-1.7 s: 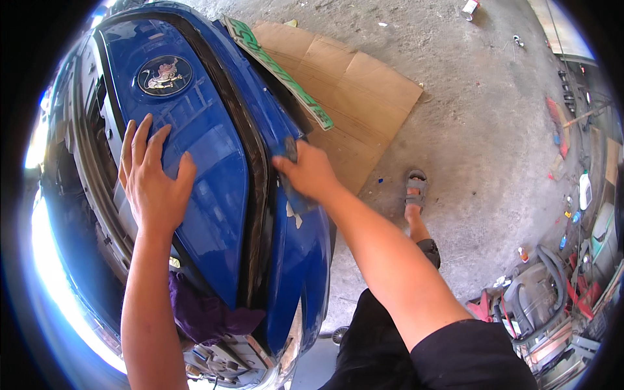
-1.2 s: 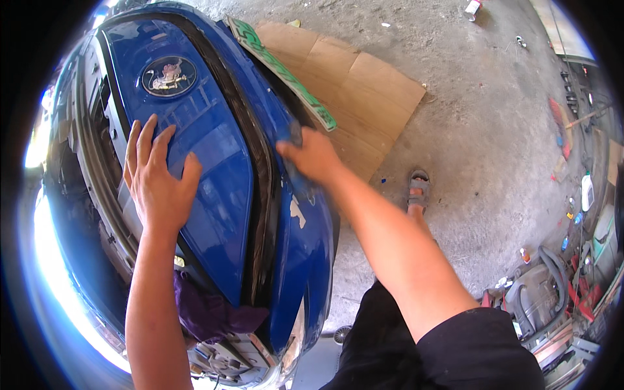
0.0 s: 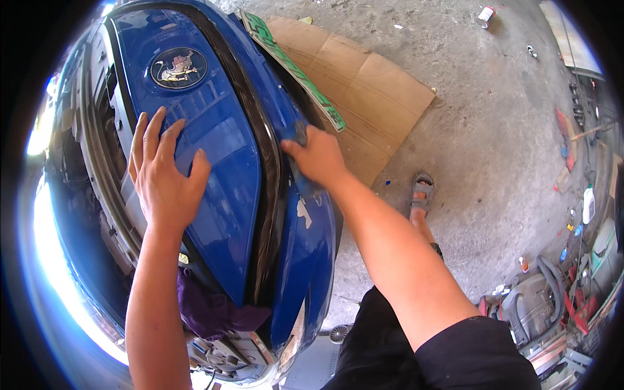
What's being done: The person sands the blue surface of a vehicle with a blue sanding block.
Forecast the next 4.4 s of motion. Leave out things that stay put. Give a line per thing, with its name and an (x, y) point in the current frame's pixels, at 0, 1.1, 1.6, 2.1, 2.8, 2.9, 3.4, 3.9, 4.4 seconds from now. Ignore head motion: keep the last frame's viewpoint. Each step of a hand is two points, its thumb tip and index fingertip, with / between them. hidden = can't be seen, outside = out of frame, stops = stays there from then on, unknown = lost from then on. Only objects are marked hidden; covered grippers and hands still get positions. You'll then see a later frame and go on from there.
blue sanding block: (303, 164) (309, 167) (312, 141) (360, 180) (297, 265) (297, 259) (292, 221) (294, 273) (299, 214)
right hand: (286, 149)/(301, 146) (291, 151)/(306, 155) (299, 125)/(310, 128) (347, 189)/(356, 181) (296, 263)/(297, 228) (296, 266)/(297, 231) (292, 245)/(297, 202) (292, 284)/(294, 245) (296, 233)/(311, 195)

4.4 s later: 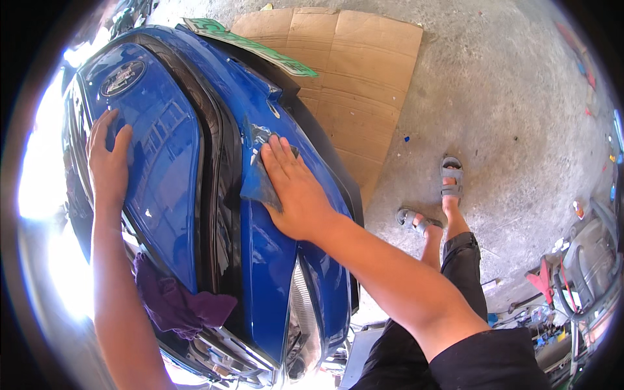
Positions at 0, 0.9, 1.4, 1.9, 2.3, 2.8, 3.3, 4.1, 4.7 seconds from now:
blue sanding block: (262, 179) (276, 230) (275, 165) (269, 166) (266, 164) (279, 195) (259, 164) (234, 143) (265, 182)
left hand: (122, 130)/(112, 112) (113, 141)/(102, 123) (118, 134)/(107, 116) (113, 143)/(104, 124) (113, 145)/(105, 125) (113, 153)/(104, 132) (118, 149)/(105, 130) (119, 148)/(107, 133) (117, 155)/(105, 139)
right hand: (267, 205)/(268, 153) (276, 236)/(272, 187) (268, 181)/(282, 137) (263, 175)/(279, 138) (259, 177)/(271, 130) (273, 203)/(270, 154) (260, 184)/(255, 135) (242, 163)/(242, 111) (265, 194)/(262, 148)

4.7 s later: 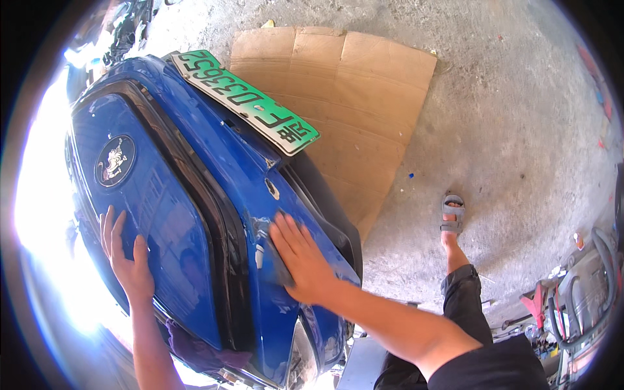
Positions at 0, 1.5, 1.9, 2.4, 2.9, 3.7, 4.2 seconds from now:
blue sanding block: (277, 255) (264, 244) (262, 246) (241, 207) (248, 205) (257, 216) (257, 206)
right hand: (277, 264)/(274, 223) (263, 250)/(259, 207) (266, 259)/(257, 212) (250, 224)/(247, 179) (245, 220)/(256, 183) (257, 232)/(263, 188) (263, 231)/(269, 186)

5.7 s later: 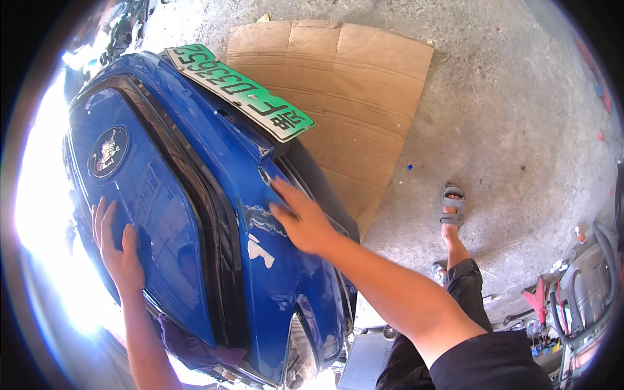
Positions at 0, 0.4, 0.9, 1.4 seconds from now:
blue sanding block: (282, 205) (284, 246) (270, 268) (288, 201)
left hand: (127, 225)/(111, 201) (126, 228)/(111, 204) (124, 220)/(109, 195) (121, 213)/(108, 191)
right hand: (272, 213)/(277, 183) (281, 258)/(286, 220) (275, 279)/(277, 236) (283, 217)/(297, 185)

